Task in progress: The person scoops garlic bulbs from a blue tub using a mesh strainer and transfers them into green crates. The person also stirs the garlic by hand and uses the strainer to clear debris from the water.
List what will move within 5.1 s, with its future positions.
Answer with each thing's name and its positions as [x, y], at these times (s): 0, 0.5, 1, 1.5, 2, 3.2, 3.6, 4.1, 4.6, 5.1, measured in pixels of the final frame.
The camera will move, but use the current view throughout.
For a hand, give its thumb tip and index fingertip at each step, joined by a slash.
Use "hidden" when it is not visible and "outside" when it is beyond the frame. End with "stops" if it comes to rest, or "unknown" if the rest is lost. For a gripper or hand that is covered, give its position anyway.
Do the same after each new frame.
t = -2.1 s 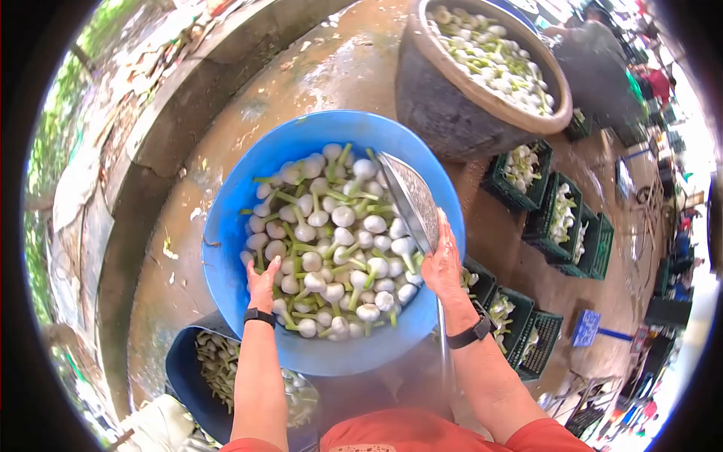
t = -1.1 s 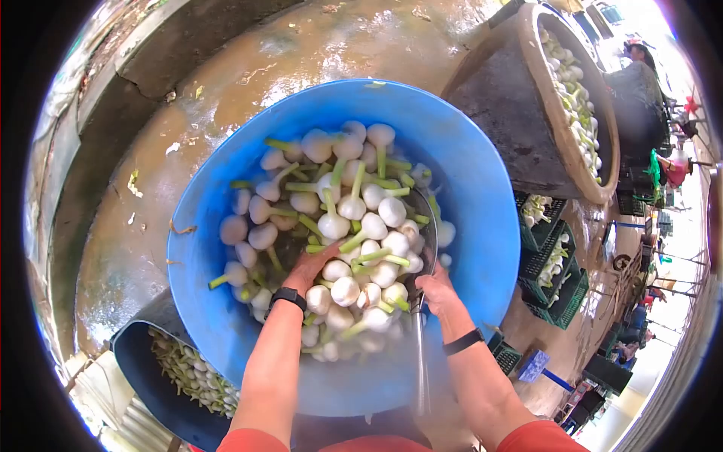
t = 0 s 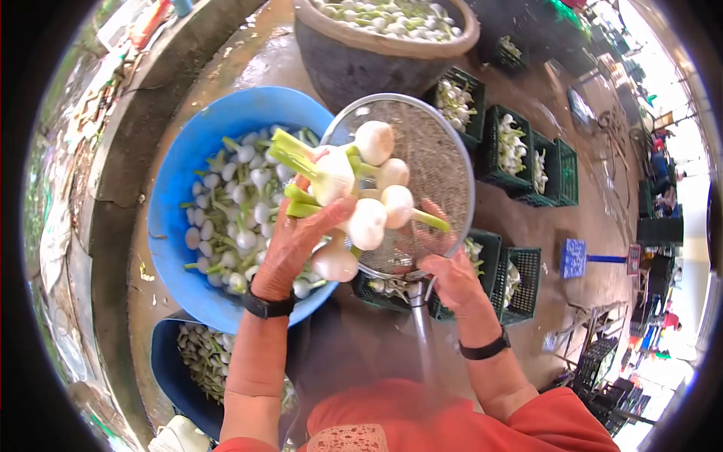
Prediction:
metal mesh strainer: [398, 186] [463, 240] [478, 260] [483, 276] [476, 210] [290, 180] [280, 171] [268, 155] [424, 179] [522, 274]
bunch of garlic bulbs: [352, 194] [427, 262] [419, 279] [415, 261] [398, 258] hidden hidden hidden hidden hidden
bunch of garlic bulbs: hidden hidden hidden hidden hidden [272, 210] [272, 200] [256, 178] [375, 186] [505, 278]
left hand: [352, 201]/[333, 159] [428, 275]/[419, 267] [426, 275]/[417, 272] [425, 272]/[409, 263] [379, 298]/[380, 285] [246, 217]/[243, 207] [247, 200]/[247, 202] [242, 186]/[223, 174] [383, 207]/[345, 164] [504, 284]/[493, 263]
right hand: [423, 266]/[425, 208] [469, 273]/[483, 248] [483, 294]/[493, 272] [485, 309]/[495, 290] [484, 275]/[495, 237] [297, 206]/[299, 196] [291, 206]/[292, 184] [287, 208]/[289, 171] [424, 253]/[435, 204] [514, 306]/[526, 290]

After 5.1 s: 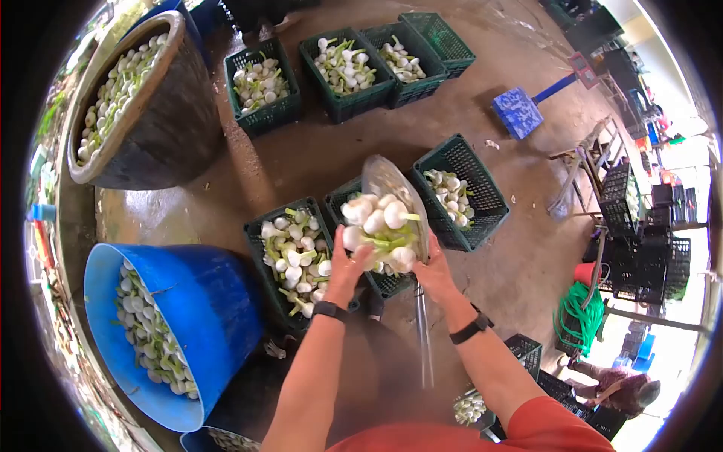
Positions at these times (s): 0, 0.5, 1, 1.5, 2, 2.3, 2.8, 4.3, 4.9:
metal mesh strainer: [398, 212] [433, 226] [118, 276] [133, 290] [176, 270] [166, 293] [134, 312] [516, 184] [500, 222]
bunch of garlic bulbs: hidden hidden hidden hidden [238, 297] [234, 290] [204, 290] [475, 199] [457, 196]
left hand: [369, 250]/[346, 229] [312, 336]/[308, 326] [145, 379]/[144, 373] [152, 361]/[159, 373] [157, 337]/[167, 337] [147, 329]/[156, 323] [117, 336]/[127, 324] [444, 260]/[429, 238] unknown
right hand: [415, 262]/[422, 227] [447, 265]/[456, 237] [162, 338]/[141, 287] [151, 304]/[133, 280] [186, 290]/[185, 280] [172, 306]/[172, 295] [144, 339]/[144, 314] [523, 223]/[536, 199] unknown

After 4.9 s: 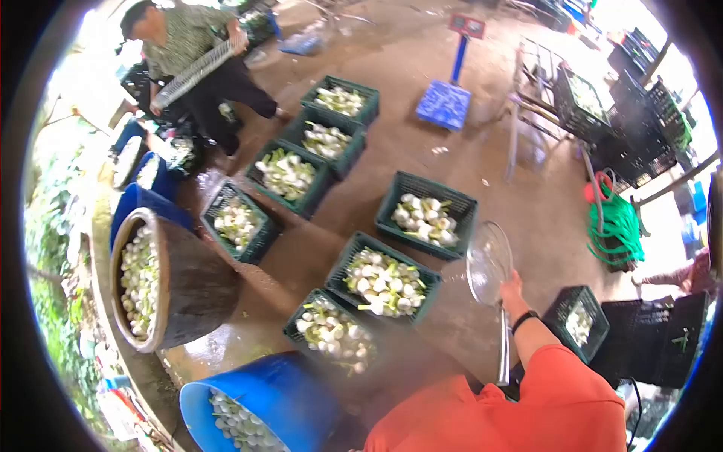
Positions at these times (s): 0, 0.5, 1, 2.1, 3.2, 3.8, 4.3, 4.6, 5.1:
metal mesh strainer: [428, 245] [415, 295] [260, 425] outside [238, 437] [242, 422] [239, 419] [234, 415] [230, 408]
thin scrap of garlic stalk: hidden hidden hidden hidden hidden [284, 444] outside hidden hidden

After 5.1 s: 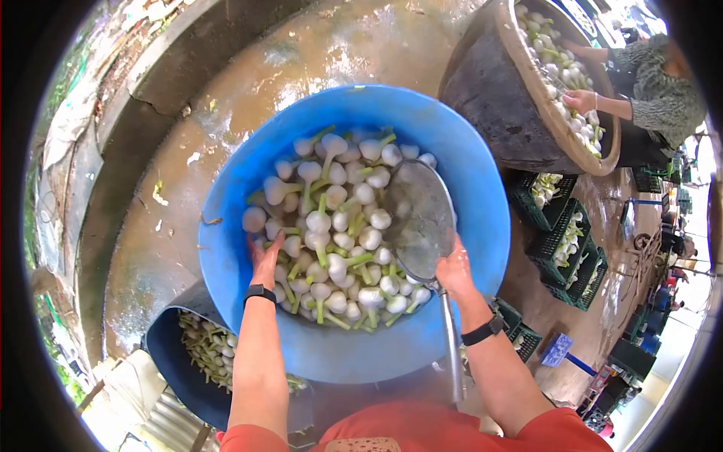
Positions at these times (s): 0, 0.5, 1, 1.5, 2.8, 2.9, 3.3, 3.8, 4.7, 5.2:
metal mesh strainer: [419, 221] [393, 216] [389, 229] [395, 234] [539, 399] [538, 400] [534, 389] [531, 384] [525, 369] [534, 307]
bunch of garlic bulbs: hidden [347, 243] [359, 243] [365, 233] [517, 357] [517, 367] [516, 374] [510, 358] stops
left hand: [283, 234]/[250, 232] [287, 216]/[285, 214] [303, 223]/[304, 223] [323, 231]/[320, 216] [551, 403]/[552, 380] [546, 398]/[546, 381] [524, 378]/[519, 375] [478, 383]/[473, 381] [467, 376]/[463, 368] [324, 360]/[316, 349]
right hand: [442, 258]/[449, 228] [388, 246]/[388, 237] [398, 265]/[398, 250] [410, 282]/[411, 254] [513, 425]/[525, 407] [514, 425]/[523, 411] [523, 405]/[531, 399] [518, 400]/[530, 395] [515, 395]/[521, 383] [519, 370]/[538, 331]

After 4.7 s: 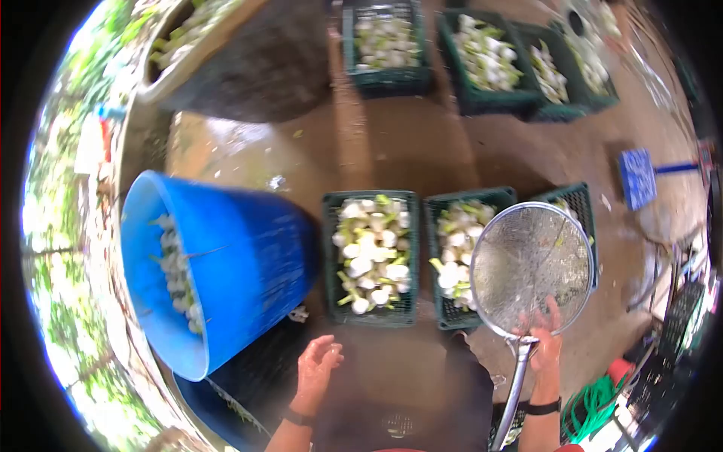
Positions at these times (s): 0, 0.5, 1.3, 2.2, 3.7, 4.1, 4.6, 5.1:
metal mesh strainer: [532, 271] [138, 248] [201, 239] [190, 280] [324, 362] [505, 289] [441, 299] [140, 244]
bunch of garlic bulbs: hidden hidden hidden [207, 274] [364, 319] [477, 255] hidden hidden
left hand: [336, 351]/[332, 340] [182, 360]/[173, 352] [155, 329]/[151, 327] [153, 330]/[148, 325] [155, 328]/[147, 326] [175, 357]/[164, 352] [171, 355]/[169, 354] [168, 346]/[167, 348]
right hand: [535, 332]/[548, 298] [160, 321]/[156, 264] [207, 259]/[209, 238] [192, 303]/[201, 284] [339, 446]/[356, 399] [506, 317]/[523, 301] [448, 391]/[476, 339] [155, 267]/[150, 236]

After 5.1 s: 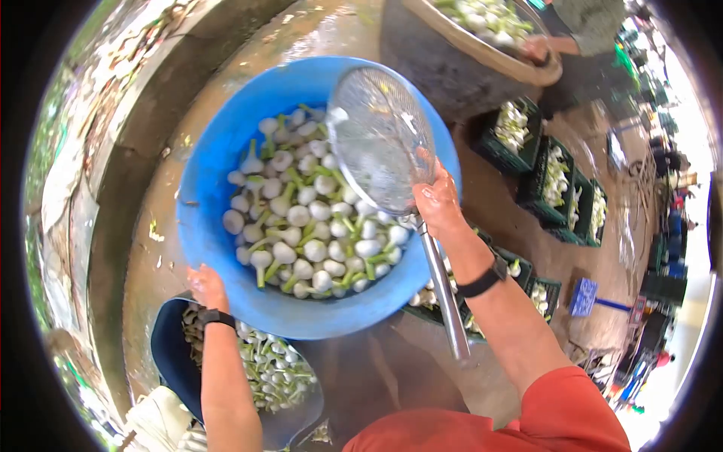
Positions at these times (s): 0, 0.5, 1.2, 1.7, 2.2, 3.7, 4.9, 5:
metal mesh strainer: [381, 141] [341, 171] [311, 188] [294, 181] [406, 228] [537, 298] [331, 184] [339, 180]
bunch of garlic bulbs: hidden hidden [291, 186] [273, 181] [374, 212] hidden hidden hidden
left hand: [202, 266]/[190, 267] [204, 268]/[196, 264] [205, 267]/[195, 266] [204, 267]/[193, 267] [192, 257]/[194, 261] [183, 259]/[180, 264] [204, 265]/[195, 261] [204, 265]/[196, 262]
right hand: [423, 193]/[423, 156] [362, 200]/[362, 179] [332, 226]/[331, 205] [331, 230]/[323, 201] [435, 309]/[423, 273] [522, 342]/[525, 324] [348, 210]/[344, 202] [355, 203]/[347, 191]

